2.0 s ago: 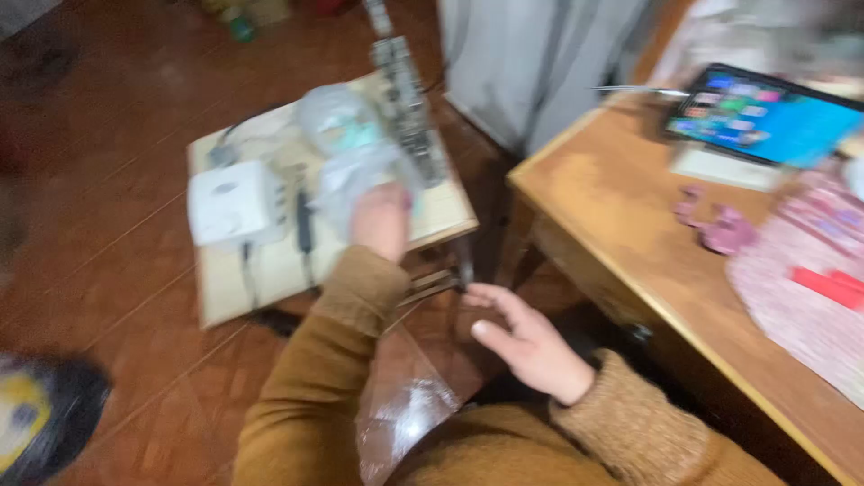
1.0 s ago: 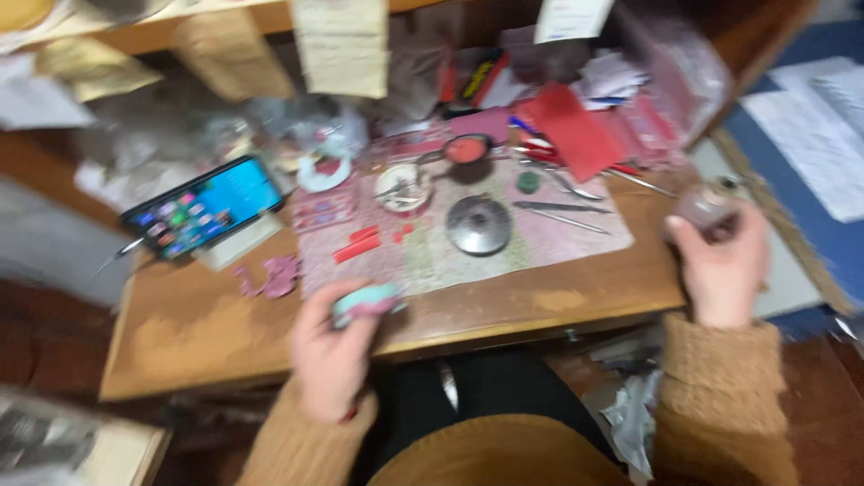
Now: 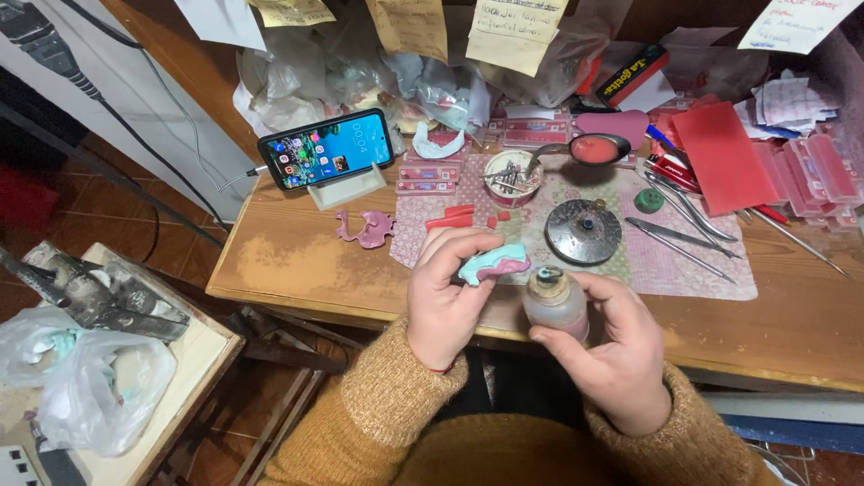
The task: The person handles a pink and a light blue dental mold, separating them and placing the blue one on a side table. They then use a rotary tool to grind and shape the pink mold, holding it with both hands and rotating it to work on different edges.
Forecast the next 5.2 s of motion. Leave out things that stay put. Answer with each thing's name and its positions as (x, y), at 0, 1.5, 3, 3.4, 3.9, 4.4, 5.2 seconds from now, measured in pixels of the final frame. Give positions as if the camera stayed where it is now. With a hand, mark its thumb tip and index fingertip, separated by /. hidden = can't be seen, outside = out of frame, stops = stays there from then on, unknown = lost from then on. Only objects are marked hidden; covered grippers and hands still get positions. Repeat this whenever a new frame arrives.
pink dental palate plate: (505, 267) (478, 275) (507, 308) (476, 282) (476, 250) (472, 254) (471, 263)
small light blue dental cast: (491, 259) (481, 261) (511, 287) (490, 281) (487, 254) (482, 263) (483, 268)
small alcohol burner bottle: (555, 305) (536, 309) (815, 300) stops
left hand: (493, 279)/(494, 241) (483, 271)/(474, 247) (502, 290)/(502, 269) (474, 281)/(473, 251) (468, 276)/(454, 243) (465, 276)/(448, 247) (469, 284)/(446, 260)
right hand: (537, 333)/(566, 279) (520, 336)/(550, 282) (606, 311)/(605, 289) (506, 309)/(507, 287) (482, 286)/(497, 233) (473, 289)/(499, 245) (469, 292)/(498, 249)

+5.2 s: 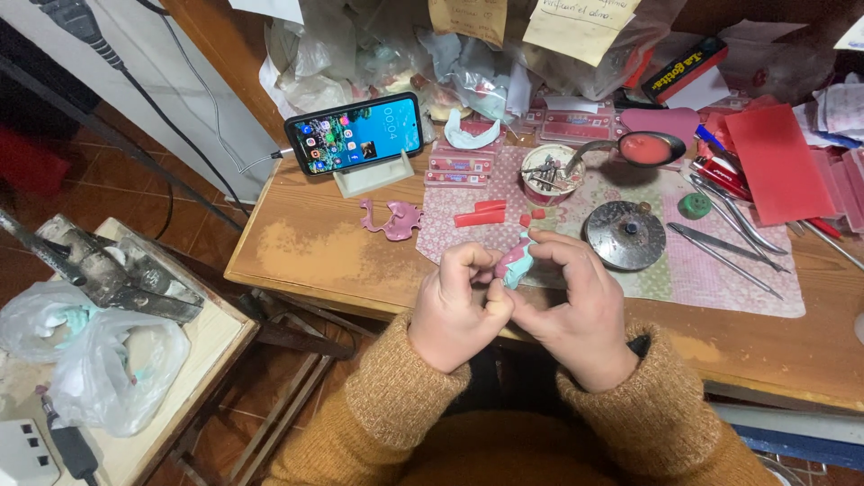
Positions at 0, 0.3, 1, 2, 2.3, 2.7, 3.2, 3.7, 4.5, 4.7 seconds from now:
pink dental palate plate: (508, 261) (498, 251) (488, 254) (483, 261) (483, 261) (482, 263) (485, 261) (497, 259) (502, 264) (495, 270)
small light blue dental cast: (520, 267) (523, 258) (518, 286) (506, 294) (503, 295) (503, 296) (505, 292) (518, 270) (517, 264) (512, 273)
left hand: (502, 283)/(481, 256) (486, 273)/(465, 244) (468, 256)/(476, 221) (471, 245)/(477, 234) (471, 245)/(473, 235) (475, 245)/(471, 237) (475, 251)/(482, 235) (498, 281)/(493, 239) (496, 295)/(492, 248) (483, 303)/(484, 272)
right hand: (503, 291)/(539, 248) (509, 288)/(545, 247) (507, 314)/(504, 248) (505, 310)/(494, 252) (503, 310)/(492, 253) (502, 310)/(492, 254) (503, 310)/(496, 251) (503, 300)/(535, 254) (510, 295)/(524, 243) (510, 301)/(514, 243)

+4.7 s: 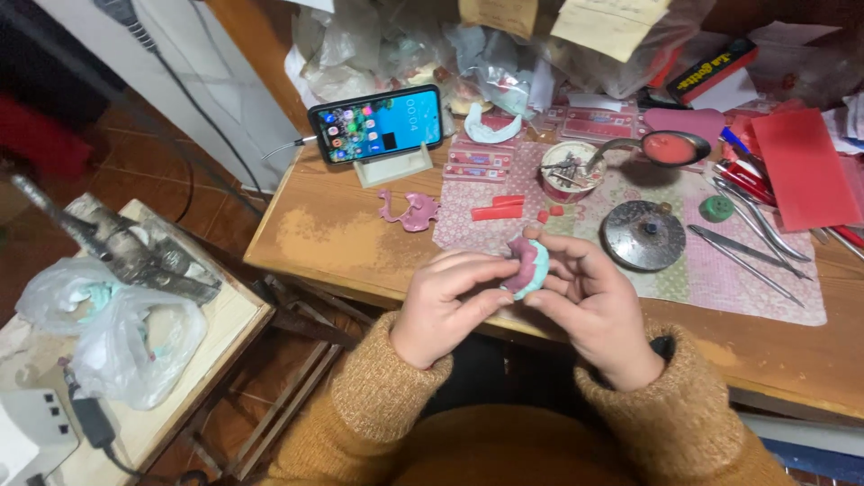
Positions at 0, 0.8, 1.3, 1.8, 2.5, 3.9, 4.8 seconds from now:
pink dental palate plate: (520, 265) (223, 337) (198, 326) (207, 316) stops
small light blue dental cast: (537, 269) (236, 350) (208, 339) (210, 330) stops
pink U-shaped dental mold: hidden hidden hidden hidden (178, 363) (385, 321) (268, 325)
light blue U-shaped dental cast: hidden hidden hidden hidden (192, 341) (396, 296) (419, 311)
left hand: (506, 298)/(509, 266) (270, 351)/(216, 314) (223, 341)/(178, 321) (177, 340)/(182, 335) (172, 332)/(171, 320) (351, 381)/(350, 351) (302, 365)/(273, 345)
right hand: (533, 297)/(540, 238) (305, 372)/(306, 314) (302, 376)/(298, 332) (304, 384)/(295, 353) (297, 382)/(286, 362) (401, 351)/(394, 262) (424, 338)/(427, 254)

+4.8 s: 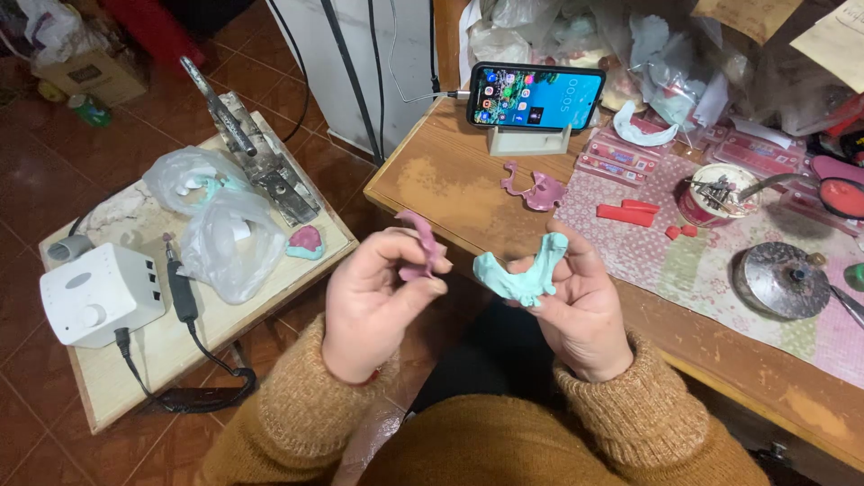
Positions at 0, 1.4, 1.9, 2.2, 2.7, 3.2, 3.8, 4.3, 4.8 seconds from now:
pink U-shaped dental mold: (421, 244) (373, 269) (201, 273) (198, 276) (386, 297) (416, 284) (418, 297) (438, 288) (401, 302)
light blue U-shaped dental cast: (522, 279) (457, 311) (255, 255) (263, 252) stops
left hand: (440, 289)/(423, 263) (418, 323)/(415, 298) (252, 267)/(233, 263) (247, 272)/(227, 268) (354, 335)/(355, 328) (384, 301)/(374, 272) (381, 295)/(388, 277) (326, 284)/(320, 274) (247, 278)/(247, 280)
right hand: (532, 303)/(552, 226) (475, 330)/(470, 257) (427, 342)/(415, 284) (424, 339)/(411, 294) (406, 294)/(390, 269) (452, 273)/(448, 262) (453, 290)/(453, 280) (467, 279)/(467, 281) (427, 298)/(425, 290)

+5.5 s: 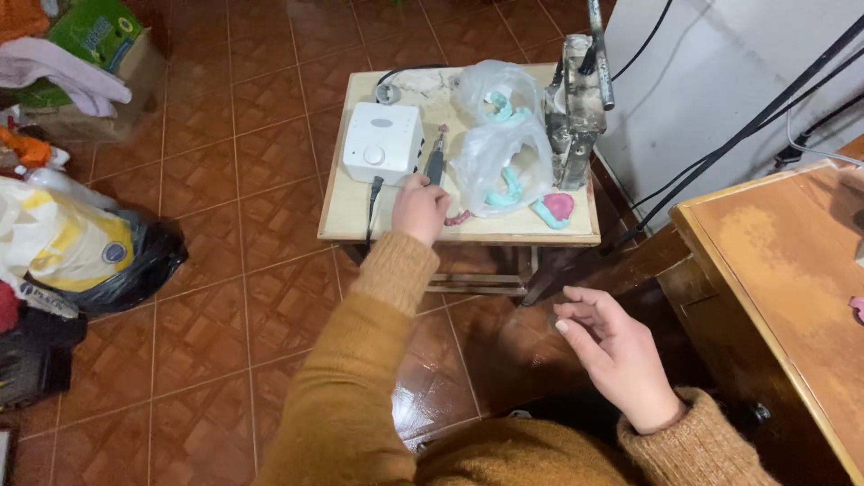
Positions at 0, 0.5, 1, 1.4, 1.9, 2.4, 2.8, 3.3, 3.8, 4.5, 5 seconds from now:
pink U-shaped dental mold: (458, 219) (450, 196) (509, 300) (527, 295) (550, 287) (575, 279) (622, 297) (610, 289) (619, 291) (642, 303) (641, 302)
dark rotary tool handpiece: (435, 165) (424, 162) (524, 246) (656, 280) (635, 293) (648, 313) (712, 321) (678, 330) (640, 304) (630, 338) (628, 334)
left hand: (446, 200)/(443, 197) (436, 185)/(433, 189) (502, 278)/(516, 277) (427, 221)/(421, 202) (409, 198)/(412, 185) (568, 249)/(577, 239) (629, 273)/(638, 232) (613, 314)/(653, 253) (612, 312)/(651, 250) (638, 325)/(679, 273) (635, 326)/(679, 273)
right hand: (563, 327)/(568, 295) (567, 326)/(570, 296) (546, 268)/(518, 260) (631, 264)/(622, 266) (607, 285)/(607, 269) (596, 312)/(601, 268) (632, 317)/(640, 296) (606, 330)/(621, 314) (610, 312)/(602, 309) (636, 321)/(613, 339) (628, 316)/(612, 338)

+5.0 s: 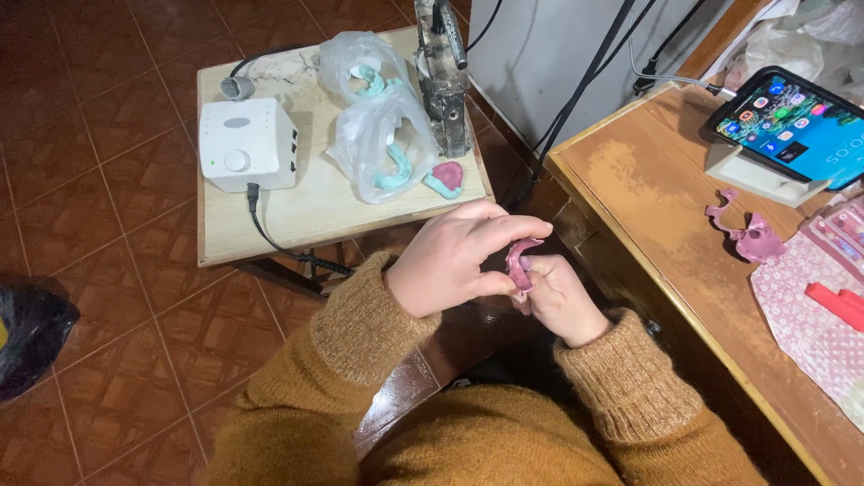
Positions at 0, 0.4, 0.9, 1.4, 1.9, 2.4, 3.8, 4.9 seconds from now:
pink U-shaped dental mold: (517, 263) (522, 261) (515, 259) (524, 263) (521, 259) (523, 264) (525, 266) (529, 280)
dark rotary tool handpiece: (521, 293) (528, 294) (529, 268) (542, 271) stops
left hand: (518, 287)/(542, 227) (526, 292)/(546, 222) (516, 264)/(539, 214) (523, 254)/(545, 219) (520, 248)/(543, 215) (524, 263)/(548, 222) (526, 266)/(552, 219) (527, 279)/(561, 229)
right hand: (524, 273)/(520, 295) (544, 275)/(521, 292) (529, 278)/(521, 297) (514, 276)/(520, 276) (509, 267)/(518, 271) (507, 276)/(523, 269) (518, 282)/(524, 273) (531, 299)/(520, 261)

